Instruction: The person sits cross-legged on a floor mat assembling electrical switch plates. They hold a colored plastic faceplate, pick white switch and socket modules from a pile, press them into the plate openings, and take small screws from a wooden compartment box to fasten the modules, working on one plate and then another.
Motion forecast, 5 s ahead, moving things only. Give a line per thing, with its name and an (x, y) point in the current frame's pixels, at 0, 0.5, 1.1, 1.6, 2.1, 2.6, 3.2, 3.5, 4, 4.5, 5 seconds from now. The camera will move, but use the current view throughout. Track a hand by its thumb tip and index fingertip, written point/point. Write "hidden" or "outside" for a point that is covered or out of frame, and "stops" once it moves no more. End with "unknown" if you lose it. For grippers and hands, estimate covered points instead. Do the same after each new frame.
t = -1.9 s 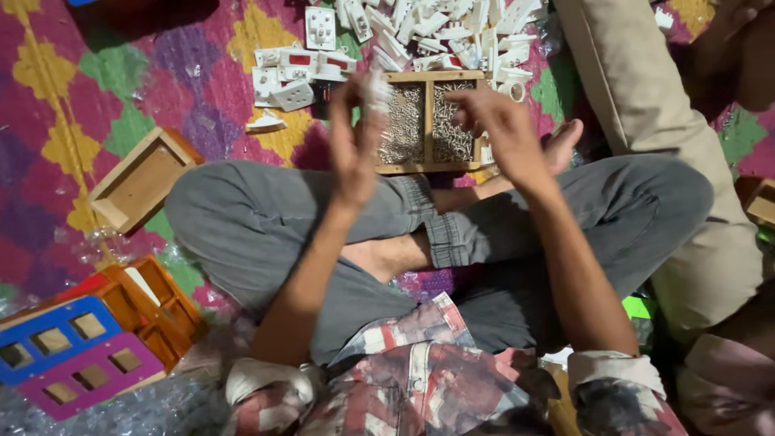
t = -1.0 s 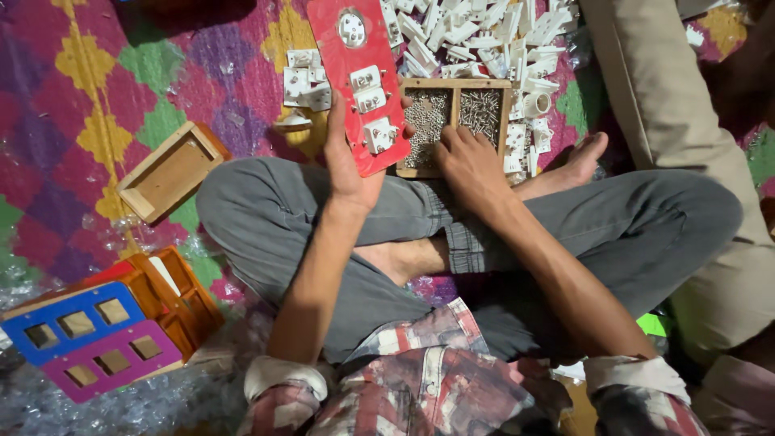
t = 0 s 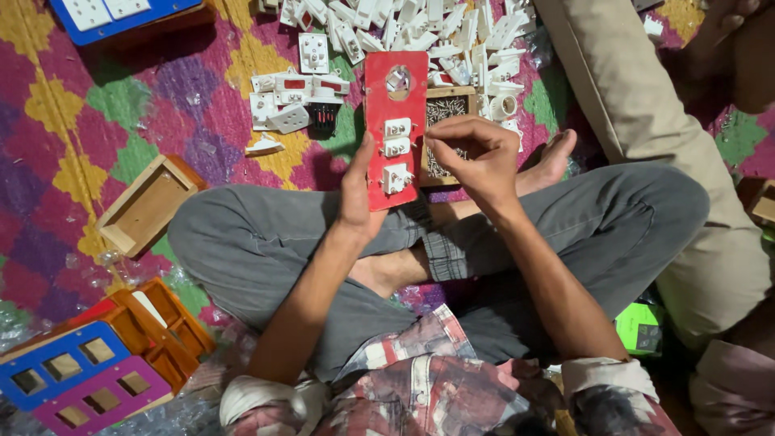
red switch faceplate with white modules: (395, 130) (400, 133) (398, 134) (397, 139) (389, 134) (389, 132) (388, 133) (389, 133) (386, 134) (385, 113) (364, 145)
left hand: (365, 135)/(404, 122) (369, 136)/(411, 127) (365, 137)/(410, 131) (362, 141)/(408, 137) (349, 136)/(399, 129) (348, 135)/(397, 124) (348, 136)/(397, 127) (350, 133)/(399, 128) (347, 138)/(400, 131) (369, 142)/(345, 103) (370, 137)/(371, 122)
right hand: (434, 142)/(434, 130) (429, 141)/(429, 125) (424, 140)/(425, 124) (413, 147)/(429, 127) (415, 148)/(412, 127) (416, 148)/(418, 123) (416, 142)/(416, 137) (421, 142)/(414, 124) (415, 139)/(423, 129) (417, 141)/(422, 101) (441, 141)/(443, 122)

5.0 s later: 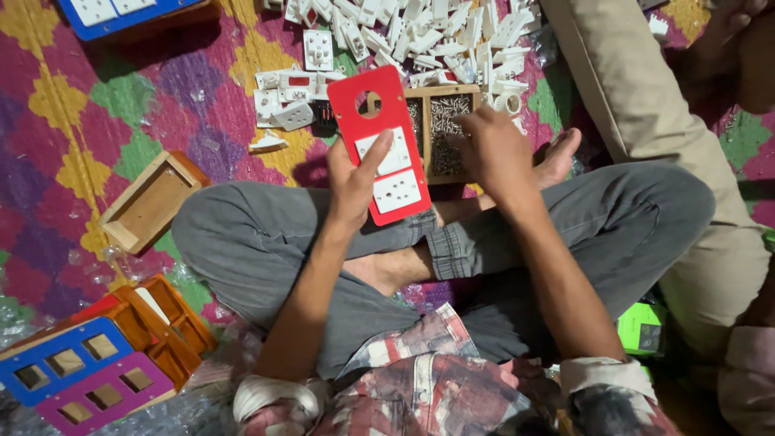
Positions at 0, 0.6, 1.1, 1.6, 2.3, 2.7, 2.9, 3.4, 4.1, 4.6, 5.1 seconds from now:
red switch faceplate with white modules: (379, 145) (375, 161) (385, 161) (384, 160) (389, 156) (398, 157) (399, 159) (406, 158) (369, 135) (430, 136) (459, 146)
left hand: (386, 137)/(387, 123) (384, 155)/(385, 141) (391, 153)/(393, 140) (392, 153)/(394, 141) (402, 147)/(396, 130) (410, 150)/(403, 136) (412, 152)/(406, 140) (421, 157)/(410, 137) (364, 128)/(345, 106) (433, 159)/(411, 110) (458, 194)/(430, 138)
right hand: (454, 142)/(456, 123) (447, 154)/(441, 149) (445, 151)/(448, 148) (447, 145)/(448, 138) (433, 156)/(430, 150) (428, 160)/(429, 150) (424, 163)/(426, 152) (428, 168)/(433, 164) (408, 173)/(402, 156) (483, 121)/(465, 128) (553, 101)/(501, 108)

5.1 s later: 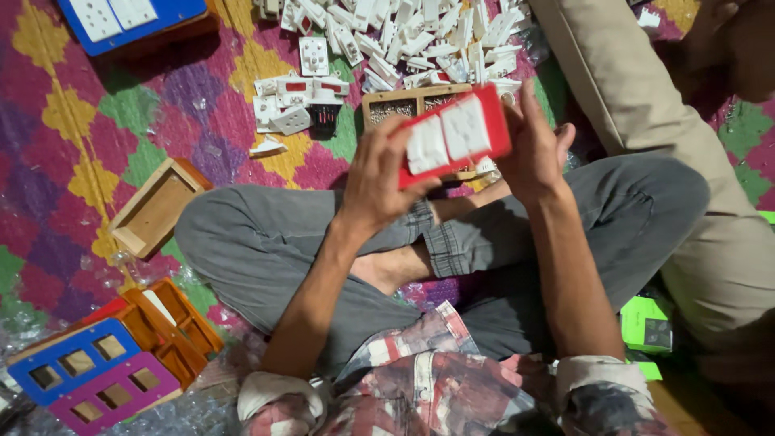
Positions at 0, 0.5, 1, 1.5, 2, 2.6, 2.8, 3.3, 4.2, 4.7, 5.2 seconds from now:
red switch faceplate with white modules: (438, 138) (287, 101) (292, 109) (348, 115) (361, 111) (371, 131) (374, 136) (371, 145) (349, 150) (367, 158) (366, 167)
left hand: (439, 184)/(409, 131) (260, 129)/(311, 107) (260, 135)/(317, 111) (312, 131)/(358, 112) (324, 130)/(365, 107) (336, 142)/(373, 116) (340, 148)/(376, 123) (334, 152)/(382, 137) (305, 156)/(356, 130) (329, 165)/(368, 140) (329, 172)/(374, 153)
right hand: (525, 92)/(479, 101) (379, 170)/(373, 155) (377, 166)/(376, 157) (398, 138)/(402, 129) (392, 132)/(389, 120) (401, 152)/(399, 139) (403, 160)/(404, 149) (394, 163)/(401, 155) (379, 167)/(381, 153) (395, 185)/(394, 165) (391, 183)/(404, 175)

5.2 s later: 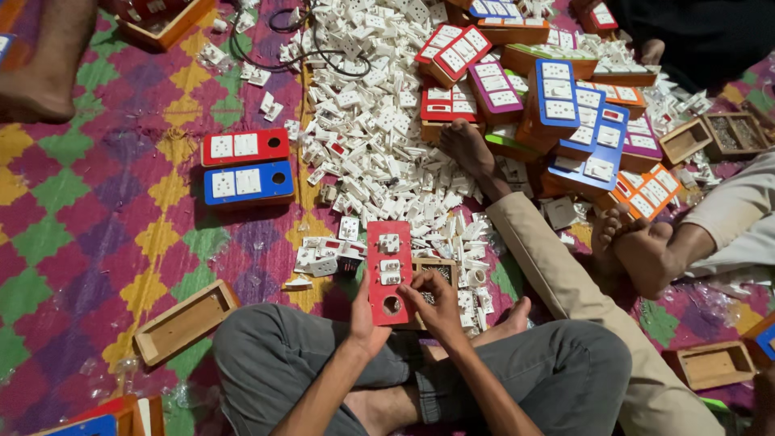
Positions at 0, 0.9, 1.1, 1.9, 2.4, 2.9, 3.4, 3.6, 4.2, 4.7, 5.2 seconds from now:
red switch faceplate with white modules: (389, 272) (391, 268) (389, 271) (390, 270) (402, 267) (427, 258) (418, 298) (412, 292) (399, 281) (409, 271) (426, 280)
left hand: (365, 272)/(395, 265) (366, 268)/(390, 257) (364, 270)/(389, 260) (365, 267)/(390, 255) (384, 278)/(391, 276) (415, 277)/(404, 250) (421, 311)/(423, 299) (417, 306)/(417, 294) (416, 299)/(415, 286) (414, 294)/(408, 277) (423, 307)/(392, 257)
right hand: (404, 284)/(412, 282) (407, 280)/(415, 276) (408, 287)/(408, 277) (406, 284)/(414, 278) (412, 318)/(419, 282) (450, 282)/(449, 265) (458, 276)/(449, 270) (478, 269)/(488, 250) (437, 285)/(441, 262) (447, 279)/(450, 262) (461, 287)/(468, 271)

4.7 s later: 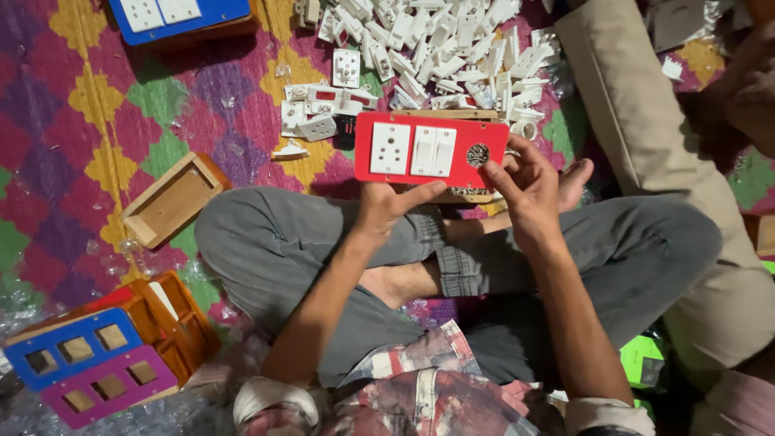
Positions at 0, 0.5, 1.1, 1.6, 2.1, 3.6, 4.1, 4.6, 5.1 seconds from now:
red switch faceplate with white modules: (431, 151) (470, 149) (334, 61) (185, 184) (194, 203) (463, 180) (432, 167) (432, 159) (423, 169)
open wooden switch box: (174, 199) (174, 199) (174, 199) (193, 221) (200, 233) (471, 222) (433, 200) (433, 186) (425, 197)
left hand: (438, 188)/(429, 161) (450, 205)/(403, 141) (298, 164)/(221, 121) (179, 251)/(122, 207) (189, 249)/(159, 206) (516, 237)/(504, 160) (417, 133)/(426, 117) (422, 108)/(426, 101) (417, 125)/(416, 119)
right hand: (489, 164)/(495, 133) (509, 174)/(522, 148) (522, 166)/(514, 152) (507, 181)/(501, 170) (512, 189)/(508, 178) (571, 200)/(553, 178) (512, 152)/(518, 121) (502, 135)/(521, 95) (485, 154)/(492, 120)

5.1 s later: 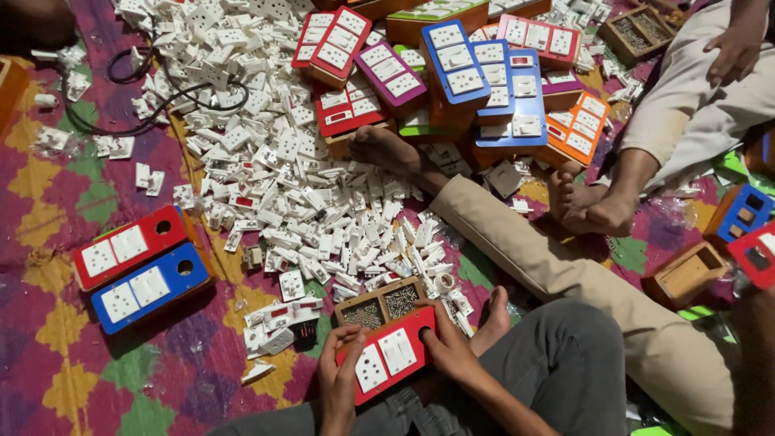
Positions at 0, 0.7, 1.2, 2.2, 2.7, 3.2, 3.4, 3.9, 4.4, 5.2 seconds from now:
red switch faceplate with white modules: (387, 355) (405, 361) (438, 343) (154, 274) (154, 288) (154, 303) (154, 303) (154, 303) (154, 303) hidden
open wooden switch box: (397, 383) (417, 394) (450, 377) (187, 275) (179, 292) (172, 308) (172, 308) (172, 308) (172, 308) hidden
left hand: (359, 338)/(358, 332) (383, 370)/(376, 364) (428, 399)/(390, 373) (200, 320)/(138, 336) unknown
right hand: (425, 335)/(419, 306) (449, 359)/(447, 331) (471, 368)/(469, 336) (494, 392)/(486, 343) (427, 352)/(422, 319) (448, 370)/(438, 340) (452, 393)/(441, 363) outside/(442, 419) outside outside

